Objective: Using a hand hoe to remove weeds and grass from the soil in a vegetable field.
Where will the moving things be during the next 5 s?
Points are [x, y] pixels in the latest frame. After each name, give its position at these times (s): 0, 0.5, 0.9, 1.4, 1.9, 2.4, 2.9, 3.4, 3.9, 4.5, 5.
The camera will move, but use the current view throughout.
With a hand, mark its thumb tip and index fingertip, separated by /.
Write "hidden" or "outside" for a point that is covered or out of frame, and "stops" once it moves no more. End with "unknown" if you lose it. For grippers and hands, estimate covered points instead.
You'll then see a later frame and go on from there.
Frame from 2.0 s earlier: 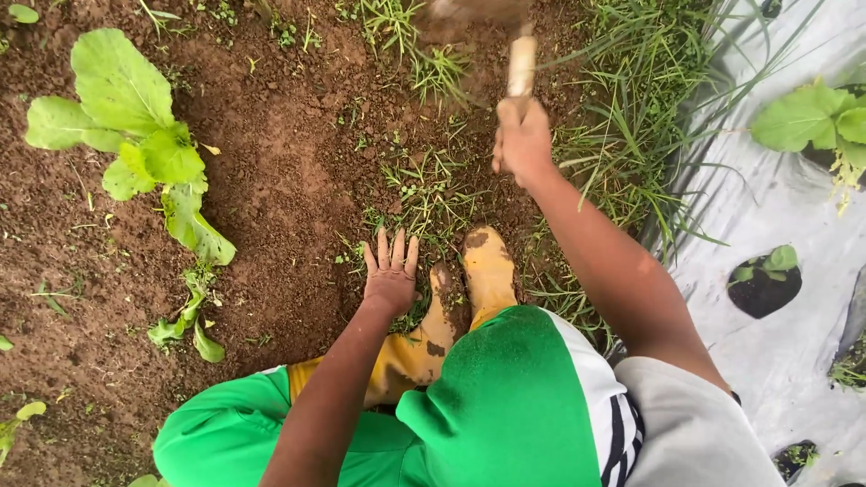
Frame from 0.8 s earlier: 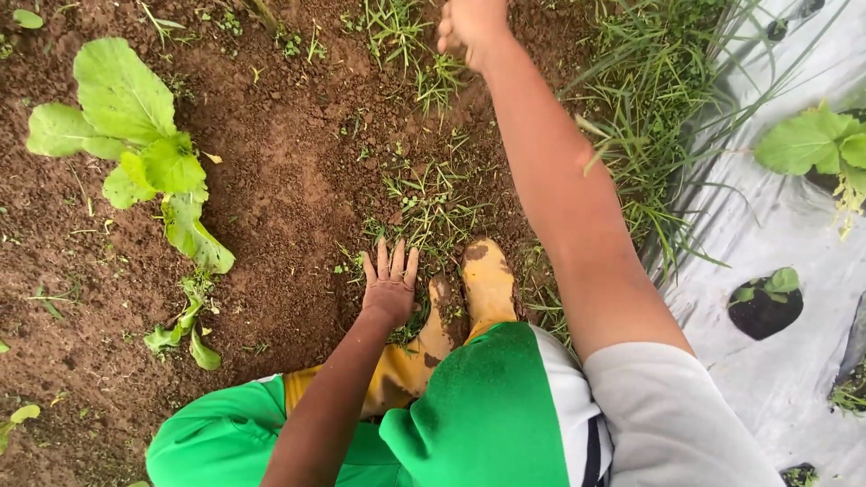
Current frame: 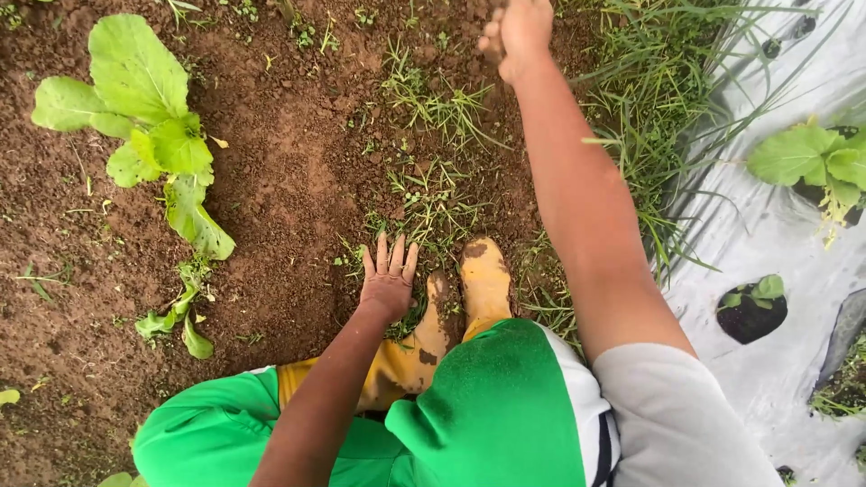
hand hoe with wooden handle: [457, 134] [449, 194] [538, 59] [519, 186] [536, 274] [540, 284] [540, 284] [540, 284] hidden hidden hidden
tuft of long grass: hidden hidden hidden hidden [615, 323] [608, 342] [638, 435] outside [218, 417] [197, 406] [237, 373]
left hand: [415, 305]/[414, 249] [417, 305]/[414, 249] [415, 305]/[413, 252] [416, 307]/[414, 248] [416, 309]/[414, 252] [349, 326]/[342, 305] [366, 327]/[368, 315] [282, 423]/[282, 407] [218, 458]/[225, 419] [189, 416]/[191, 396] [229, 374]/[230, 359]
right hand: outside/[503, 6] [459, 205]/[469, 222] [523, 78]/[521, 88] [521, 227]/[520, 231] [540, 326]/[540, 328] [584, 325]/[579, 339] [623, 385]/[609, 389] outside/[463, 464] [250, 397]/[291, 355] [237, 366]/[190, 357] [258, 348]/[264, 334]

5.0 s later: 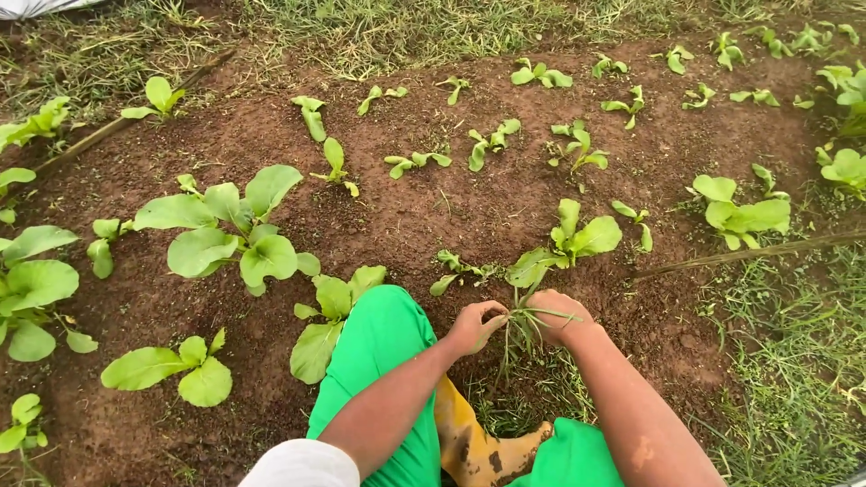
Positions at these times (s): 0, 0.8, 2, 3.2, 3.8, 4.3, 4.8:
left hand: [503, 312]/[507, 310] [507, 318]/[508, 313] [510, 322]/[510, 315] [517, 331]/[514, 323] [518, 335]/[516, 328] [519, 339]/[516, 334] [516, 333]/[508, 339]
right hand: [533, 322]/[531, 322] [538, 321]/[525, 312] [524, 330]/[527, 329] [532, 332]/[537, 332] [527, 337]/[539, 345] [527, 340]/[541, 344] [522, 334]/[533, 338]

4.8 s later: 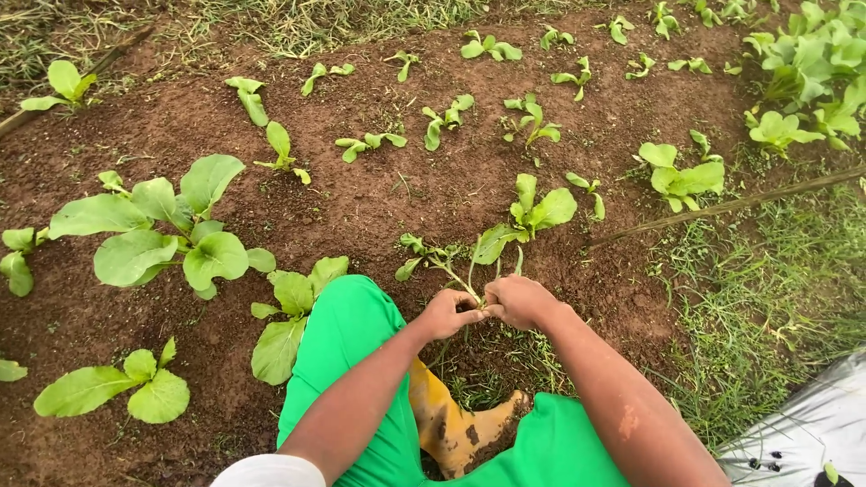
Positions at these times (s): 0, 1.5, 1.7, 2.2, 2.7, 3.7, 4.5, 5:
left hand: [484, 311]/[476, 317] [480, 306]/[485, 319] [489, 314]/[490, 318] [489, 305]/[489, 305] [489, 307]/[482, 305] [483, 308]/[477, 307] [479, 301]/[476, 302] [486, 307]/[484, 303]
right hand: [490, 311]/[501, 314] [502, 322]/[522, 326] [499, 305]/[508, 305] [498, 300]/[502, 298] [497, 298]/[510, 309] [491, 311]/[505, 310] [480, 310]/[497, 324] [491, 313]/[508, 324]

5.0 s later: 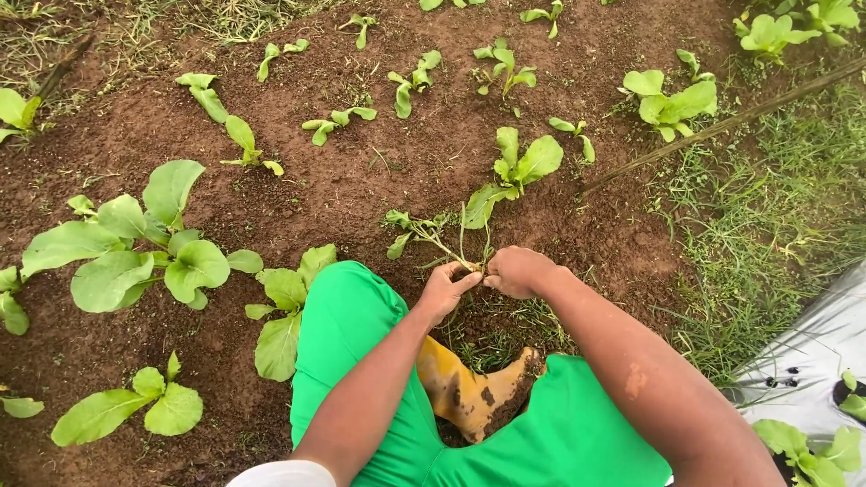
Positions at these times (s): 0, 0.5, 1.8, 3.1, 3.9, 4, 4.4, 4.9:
tuft of long grass: [470, 260] [466, 258] [448, 251] [449, 255] [463, 255] [463, 255] [444, 244] [466, 265]
left hand: [480, 273]/[478, 270] [473, 272]/[477, 277] [445, 252]/[450, 256] [470, 266]/[469, 268] [478, 271]/[478, 275] [475, 270]/[478, 278] [461, 255]/[467, 262] [480, 287]/[476, 300]
right hand: [485, 279]/[504, 287] [478, 278]/[494, 275] [474, 285]/[486, 276] [470, 279]/[490, 282] [481, 281]/[490, 292] [480, 279]/[491, 288] [477, 268]/[486, 282] [519, 264]/[513, 268]

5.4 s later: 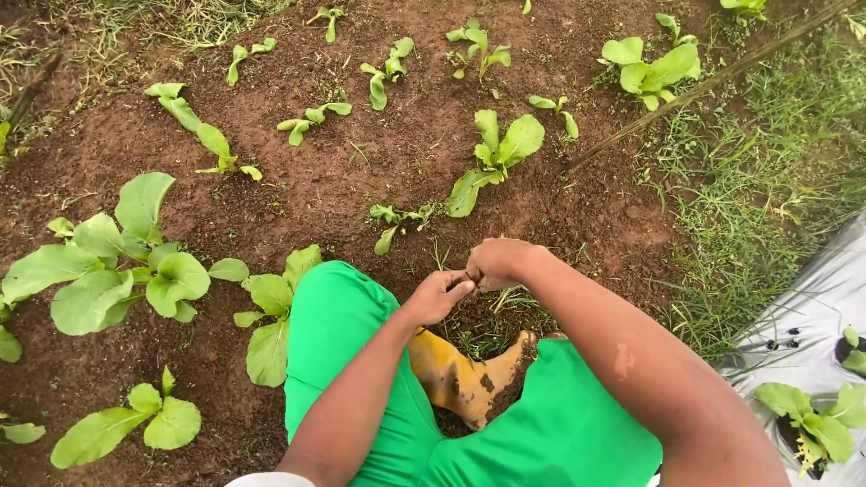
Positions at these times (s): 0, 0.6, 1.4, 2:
tuft of long grass: [467, 280] [488, 262] [471, 277] [608, 241]
left hand: [472, 279]/[470, 297] [476, 258]/[481, 274] [464, 266]/[467, 283] [471, 252]/[475, 269]
right hand: [485, 286]/[477, 283] [495, 257]/[492, 262] [476, 279]/[485, 290] [609, 205]/[611, 228]

